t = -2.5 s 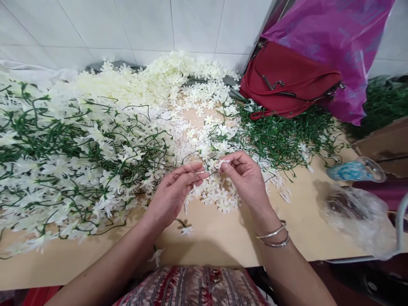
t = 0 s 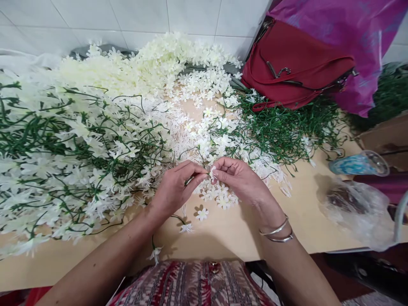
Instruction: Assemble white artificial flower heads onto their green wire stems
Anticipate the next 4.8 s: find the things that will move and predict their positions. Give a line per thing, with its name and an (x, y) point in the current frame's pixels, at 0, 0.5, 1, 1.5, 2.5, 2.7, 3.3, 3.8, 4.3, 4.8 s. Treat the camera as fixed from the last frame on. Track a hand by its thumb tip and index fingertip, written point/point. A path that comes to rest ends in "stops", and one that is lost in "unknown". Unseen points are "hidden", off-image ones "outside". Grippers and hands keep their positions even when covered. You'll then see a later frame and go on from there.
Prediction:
white flower head: (202, 214) (202, 214) (202, 214) (202, 214) (202, 214) (202, 214) (212, 209) (214, 180) (213, 177) (213, 183)
green wire stem: (204, 164) (202, 162) (203, 161) (203, 164) (203, 167) (202, 161) (204, 188) hidden hidden hidden
left hand: (206, 175)/(208, 176) (204, 175)/(204, 179) (202, 171)/(205, 172) (204, 174)/(205, 176) (203, 176)/(205, 180) (204, 171)/(205, 171) (214, 190)/(217, 173) (214, 180)/(217, 175) (210, 178)/(205, 182) (216, 184)/(207, 189)
right hand: (211, 172)/(213, 173) (205, 172)/(210, 173) (212, 166)/(209, 162) (210, 168)/(210, 164) (206, 173)/(212, 174) (214, 168)/(214, 165) (219, 206)/(219, 216) (217, 183)/(220, 182) (206, 184)/(210, 172) (216, 179)/(216, 182)

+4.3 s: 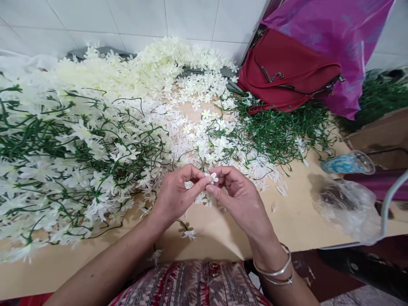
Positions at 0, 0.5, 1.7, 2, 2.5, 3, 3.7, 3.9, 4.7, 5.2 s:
white flower head: (213, 178) (213, 183) (213, 197) (232, 177) (240, 161) (229, 163) (220, 168) (221, 165) (209, 169) (206, 170)
left hand: (209, 179)/(205, 183) (216, 185)/(207, 189) (217, 191)/(207, 195) (217, 189)/(207, 195) (197, 170)/(200, 167) (199, 171)/(199, 171) (195, 166)/(194, 163) (207, 182)/(211, 178) (196, 166)/(195, 165) (202, 170)/(203, 168)
right hand: (206, 184)/(210, 173) (216, 179)/(215, 182) (216, 191)/(211, 188) (232, 177)/(232, 178) (239, 160)/(240, 156) (228, 164)/(229, 161) (225, 167)/(214, 167) (222, 167)/(217, 163) (211, 170)/(211, 171) (208, 172)/(209, 172)

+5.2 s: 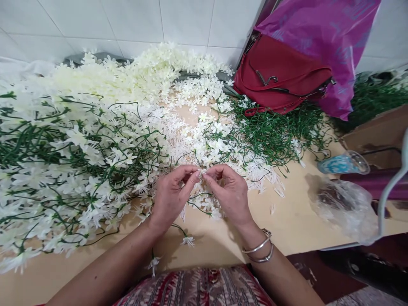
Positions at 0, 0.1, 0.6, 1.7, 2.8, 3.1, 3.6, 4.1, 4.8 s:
white flower head: (203, 173) (205, 173) (208, 172) (223, 168) (212, 179) (209, 179) (205, 178) (209, 175) (209, 178)
green wire stem: (200, 201) (200, 201) (200, 201) (205, 207) (204, 178) (203, 175) (200, 174) (203, 172) (203, 173)
left hand: (200, 173)/(200, 171) (201, 175)/(203, 173) (202, 177)/(205, 174) (210, 195)/(209, 197) (203, 180)/(203, 181) (204, 180)/(203, 182) (202, 178)/(202, 182) (203, 176)/(203, 176) (203, 177)/(203, 182)
right hand: (205, 175)/(207, 175) (205, 175)/(209, 173) (206, 173)/(209, 164) (223, 166)/(225, 167) (210, 176)/(212, 179) (207, 177)/(208, 180) (204, 175)/(207, 181) (209, 174)/(208, 172) (205, 176)/(208, 179)

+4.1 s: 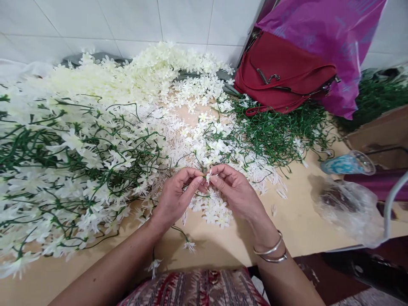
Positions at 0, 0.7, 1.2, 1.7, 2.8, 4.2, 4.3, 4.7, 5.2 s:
white flower head: hidden hidden hidden hidden (197, 172) (191, 170) (191, 168) (187, 165) (193, 171)
right hand: (209, 177)/(208, 174) (205, 178)/(208, 181) (209, 175)/(211, 174) (211, 174)/(207, 175) (216, 166)/(209, 163) (234, 163)/(231, 160) (227, 166)/(224, 165) (221, 173)/(220, 172) (218, 174)/(216, 171)

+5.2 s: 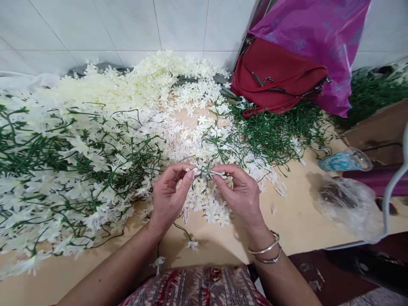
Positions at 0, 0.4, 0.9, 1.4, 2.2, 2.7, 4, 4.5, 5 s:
white flower head: (193, 171) (203, 175) (197, 173) (201, 174) (202, 175) (210, 177) (234, 164) (234, 162) (243, 163)
green wire stem: (205, 170) (205, 170) (205, 170) hidden hidden hidden (202, 177) (200, 182) (203, 189)
thin white stamen: (218, 173) (212, 173) (219, 167) (205, 176) (204, 177) hidden hidden hidden hidden
left hand: (192, 172)/(193, 169) (198, 178)/(202, 176) (195, 174)/(198, 173) (199, 176)/(202, 172) (203, 175)/(205, 172) (205, 181)/(209, 179) (200, 157)/(202, 156) (189, 154)/(188, 152) (198, 202)/(201, 202)
right hand: (217, 174)/(214, 170) (213, 174)/(210, 172) (220, 170)/(224, 171) (208, 177)/(210, 181) (208, 177)/(205, 184) (211, 176)/(212, 171) (232, 164)/(235, 165) (231, 164)/(235, 164) (238, 162)/(243, 163)

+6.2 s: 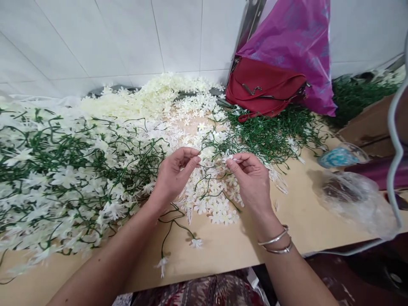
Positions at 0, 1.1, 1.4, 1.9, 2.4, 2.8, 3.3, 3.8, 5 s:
white flower head: (231, 159) (216, 168) (217, 169) (215, 170) (211, 169) (208, 169) (209, 169) (208, 171) hidden
green wire stem: (206, 178) (209, 181) (207, 184) (206, 186) (207, 187) (206, 186) (206, 186) (207, 188) (208, 184)
left hand: (201, 158)/(200, 155) (208, 171)/(209, 174) (206, 169)/(208, 175) (208, 170)/(211, 174) (206, 170)/(208, 175) (206, 169)/(207, 175) (205, 167)/(207, 174) (205, 168)/(207, 175) (191, 161)/(193, 153)
right hand: (226, 160)/(232, 158) (216, 167)/(219, 167) (216, 167)/(217, 167) (213, 170)/(215, 170) (208, 169)/(212, 171) (207, 168)/(211, 170) (207, 168)/(211, 168) (205, 170)/(211, 171) (219, 178)/(217, 181)

